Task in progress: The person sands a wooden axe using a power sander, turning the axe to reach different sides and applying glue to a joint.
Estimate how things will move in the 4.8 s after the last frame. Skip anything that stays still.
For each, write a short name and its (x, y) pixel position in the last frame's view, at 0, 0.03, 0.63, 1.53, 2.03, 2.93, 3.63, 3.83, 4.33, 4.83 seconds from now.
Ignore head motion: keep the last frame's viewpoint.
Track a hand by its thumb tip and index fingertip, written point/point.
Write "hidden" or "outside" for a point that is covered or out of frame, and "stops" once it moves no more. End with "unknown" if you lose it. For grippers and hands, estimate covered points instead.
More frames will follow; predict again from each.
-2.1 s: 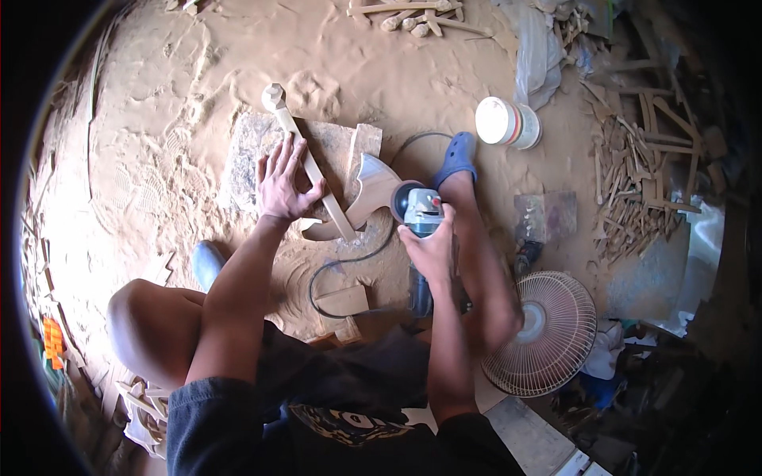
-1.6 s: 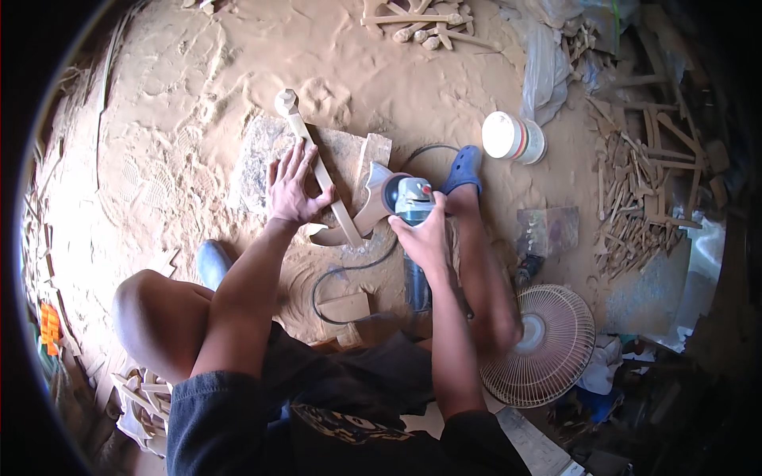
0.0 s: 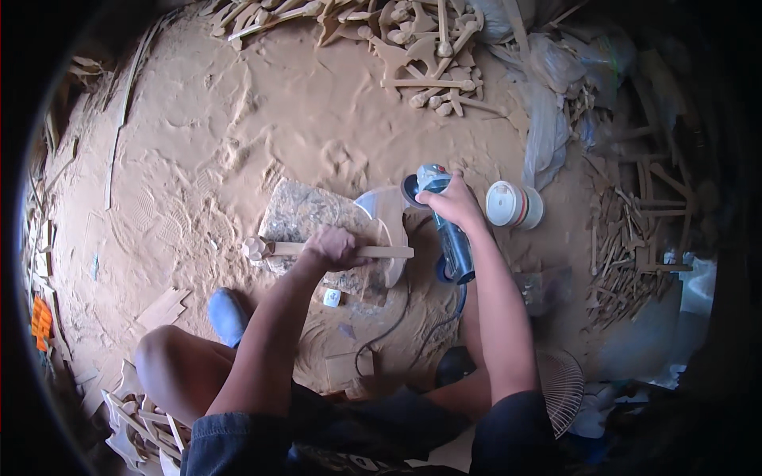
wooden axe: (354, 251) (353, 252) (353, 252) (353, 252) (355, 253) (356, 251) (350, 251) (350, 242) (331, 177) (354, 337)
teal power sander: (448, 224) (447, 222) (428, 208) (414, 215) (437, 216) (451, 221) (462, 299) (467, 335) (487, 349) (480, 350)
left hand: (369, 263)/(361, 248) (369, 263)/(361, 248) (367, 261)/(362, 247) (369, 263)/(367, 243) (362, 263)/(362, 242) (361, 261)/(367, 241) (363, 262)/(369, 242) (357, 256)/(364, 236) (361, 214)/(357, 216) (381, 310)/(405, 313)
right hand: (425, 200)/(453, 178) (424, 196)/(450, 177) (398, 190)/(421, 166) (386, 200)/(404, 168) (414, 194)/(434, 170) (428, 197)/(447, 188) (466, 278)/(481, 264) (481, 319)/(481, 305) (513, 339)/(504, 315) (506, 340)/(493, 321)

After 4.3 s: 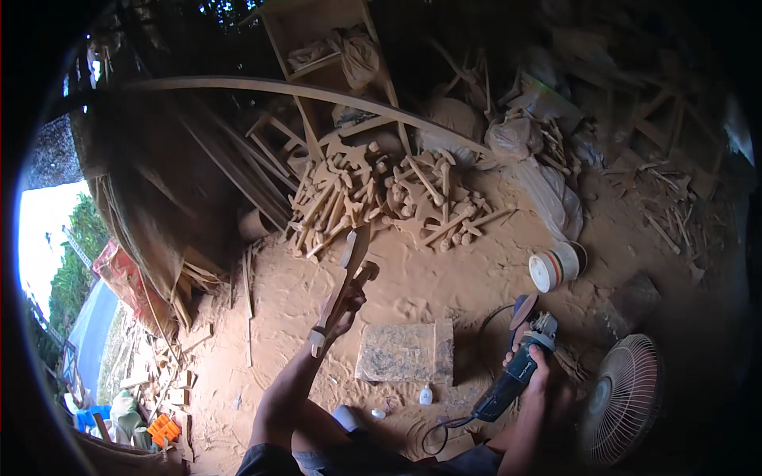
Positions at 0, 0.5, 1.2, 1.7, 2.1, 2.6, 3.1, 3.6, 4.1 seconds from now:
wooden axe: (342, 286) (359, 336) (396, 357) (402, 360) (400, 357) (403, 359) (405, 360) (395, 362) (394, 363)
teal power sander: (520, 368) (513, 370) (509, 371) (473, 365) (446, 360) (450, 367) (479, 377) (448, 356) (421, 350)
left hand: (359, 296)/(359, 298) (370, 325)/(375, 320) (395, 347)/(392, 341) (402, 338)/(384, 320) (401, 338)/(385, 319) (402, 337)/(385, 319) (402, 335)/(383, 321) (387, 327)/(392, 330) (388, 324)/(392, 330)
right hand: (533, 347)/(523, 336) (526, 351)/(514, 345) (512, 353)/(510, 342) (455, 366)/(478, 339) (433, 361)/(452, 332) (439, 369)/(458, 344) (466, 374)/(496, 353) (438, 359)/(445, 326) (415, 354)/(415, 328)

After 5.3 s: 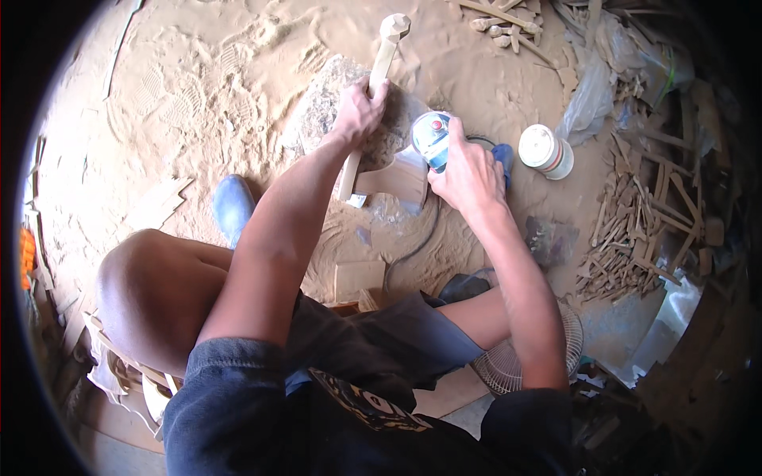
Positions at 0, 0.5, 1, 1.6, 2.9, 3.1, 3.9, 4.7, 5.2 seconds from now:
wooden axe: (358, 145) (359, 138) (362, 141) (362, 143) (364, 137) (352, 125) (332, 146) stops
teal power sander: (445, 164) (451, 197) (412, 208) (408, 207) (470, 253) (459, 262) (441, 238) (444, 241) (448, 242)
left hand: (389, 84)/(381, 91) (383, 85)/(379, 87) (376, 87)/(368, 87) (379, 86)/(370, 88) (373, 81)/(366, 76) (362, 80)/(370, 91) (337, 101)/(329, 114) stops
right hand: (439, 171)/(457, 124) (440, 200)/(471, 153) (404, 213)/(427, 167) (401, 214)/(423, 168) (465, 238)/(499, 230) (456, 250)/(488, 246) (435, 221)/(471, 207) (440, 222)/(470, 214) (444, 225)/(473, 217)

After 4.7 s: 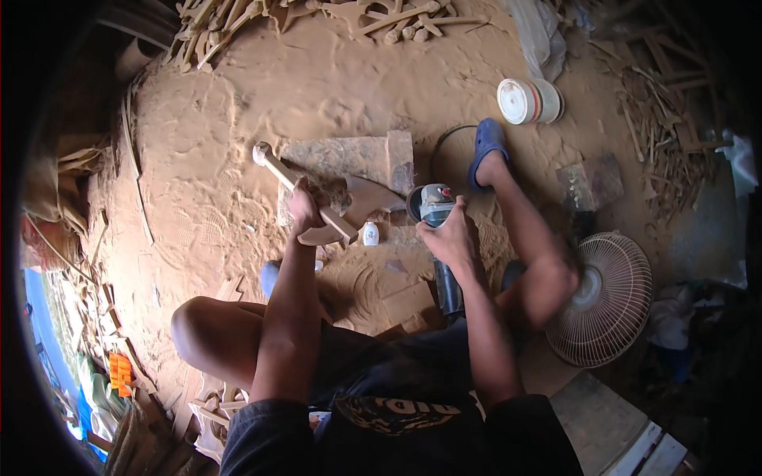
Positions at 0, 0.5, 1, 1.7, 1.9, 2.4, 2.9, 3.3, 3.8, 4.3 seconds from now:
wooden axe: (320, 208) (321, 208) (324, 207) (327, 208) (327, 208) (326, 209) (326, 208) (324, 210) (319, 199) (184, 194)
teal power sander: (441, 238) (443, 237) (411, 250) (413, 240) (407, 240) (419, 239) (411, 244) (419, 234) (480, 233) (436, 234)
left hand: (305, 176)/(304, 189) (305, 176)/(304, 189) (306, 176)/(308, 186) (306, 176)/(308, 187) (306, 177)/(308, 187) (306, 176)/(309, 186) (306, 176)/(309, 186) (306, 177)/(309, 186) (306, 169)/(315, 181) (123, 171)/(131, 194)
right hand: (424, 224)/(456, 202) (427, 225)/(458, 204) (386, 244)/(416, 203) (391, 233)/(425, 191) (385, 234)/(415, 189) (402, 227)/(435, 197) (388, 232)/(416, 196) (399, 222)/(435, 192) (467, 218)/(503, 189) (457, 197)/(423, 194)

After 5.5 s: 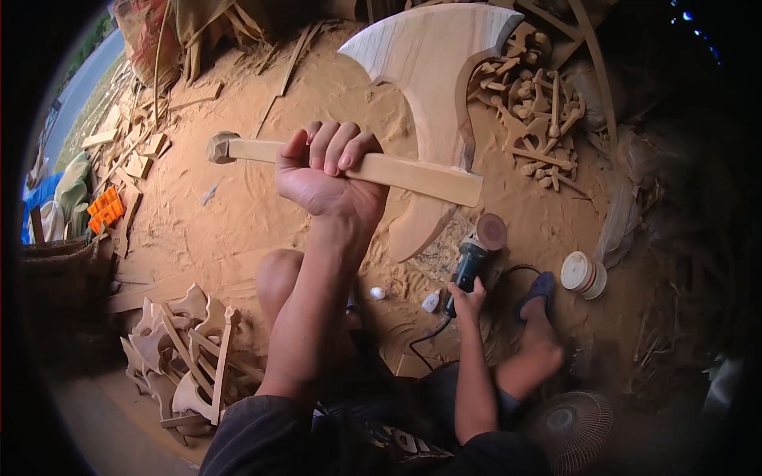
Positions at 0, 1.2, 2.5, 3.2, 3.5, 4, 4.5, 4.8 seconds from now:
wooden axe: (387, 170) (264, 149) (322, 166) (301, 164) (343, 164) (343, 197) (346, 191) (364, 178)
small white glue bottle: (431, 301) (431, 301) (431, 301) (431, 301) (431, 301) (423, 297) (407, 276) (491, 212)
left hand: (290, 131)/(298, 155) (187, 141)/(195, 147) (260, 124)/(260, 155) (242, 120)/(243, 152) (331, 96)/(323, 127) (305, 111)/(294, 139) (303, 112)/(294, 140) (311, 111)/(303, 142)
right hand: (450, 284)/(461, 279) (353, 257)/(355, 257) (441, 166)/(388, 143) (440, 252)/(438, 234) (403, 317)/(408, 313) (416, 300)/(426, 298) (403, 283)/(405, 278) (486, 223)/(494, 198)

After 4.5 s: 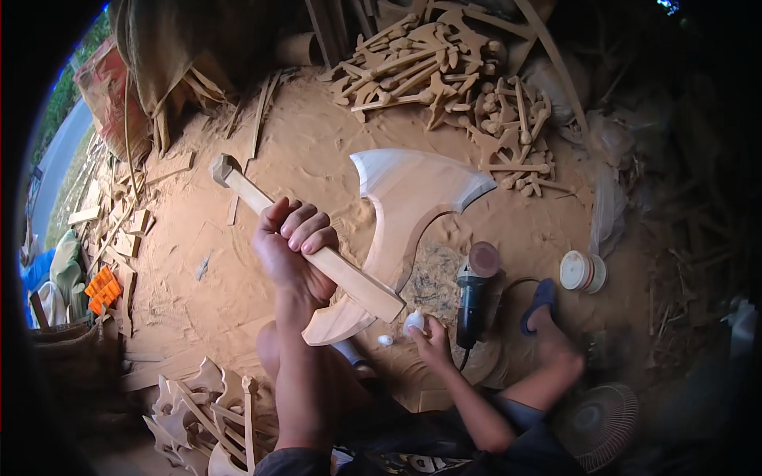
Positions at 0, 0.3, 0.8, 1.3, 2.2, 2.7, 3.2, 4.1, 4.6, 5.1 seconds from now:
wooden axe: (341, 270) (355, 254) (354, 252) (358, 251) (357, 255) (350, 219) (336, 232) (343, 247) (414, 259) (445, 265)
teal power sander: (473, 297) (473, 297) (473, 297) (473, 297) (473, 297) (473, 297) (477, 297) (491, 330) (610, 329) (602, 332)
small white glue bottle: (414, 321) (482, 267) (466, 235) (468, 236) (423, 334) (434, 328) (424, 325) stops
left hand: (283, 198)/(279, 229) (290, 194)/(289, 229) (289, 197)/(289, 230) (290, 195)/(290, 230) (291, 200)/(292, 236) (297, 179)/(302, 198) (277, 198)/(281, 213) (287, 195)/(285, 224) (381, 189)/(377, 209) (436, 203)/(420, 224)
right hand: (411, 328)/(413, 322) (480, 275)/(484, 250) (490, 243)/(466, 213) (495, 245)/(468, 215) (419, 337)/(427, 329) (428, 333)/(435, 320) (472, 313)/(488, 308) (497, 317)/(496, 306) (624, 313)/(613, 287) (612, 313)/(584, 296)

